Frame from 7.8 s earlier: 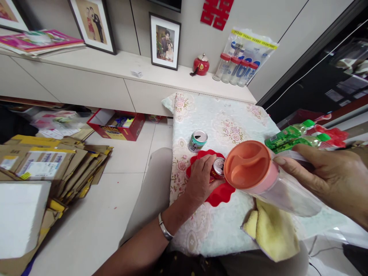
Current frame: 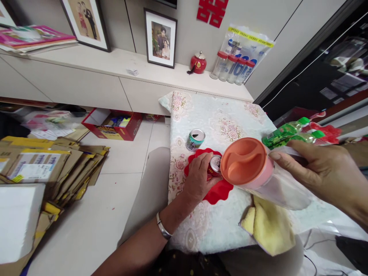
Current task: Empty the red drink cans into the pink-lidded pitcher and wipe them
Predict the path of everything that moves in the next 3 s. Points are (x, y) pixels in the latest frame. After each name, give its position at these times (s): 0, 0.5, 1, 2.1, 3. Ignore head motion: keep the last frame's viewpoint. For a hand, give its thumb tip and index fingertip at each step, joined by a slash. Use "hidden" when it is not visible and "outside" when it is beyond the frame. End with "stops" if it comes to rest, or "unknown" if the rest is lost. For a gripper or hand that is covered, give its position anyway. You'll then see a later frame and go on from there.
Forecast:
clear pitcher with pink lid: hidden (270, 170) hidden (255, 148) (272, 149)

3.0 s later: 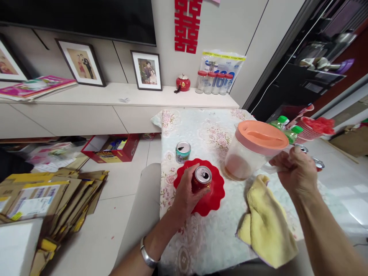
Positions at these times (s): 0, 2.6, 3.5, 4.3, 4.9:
clear pitcher with pink lid: (251, 150) (240, 176) stops
right hand: (290, 147)/(294, 161) (248, 174)/(265, 170) (246, 173)/(257, 164) (248, 172)/(257, 161) (248, 172)/(260, 164)

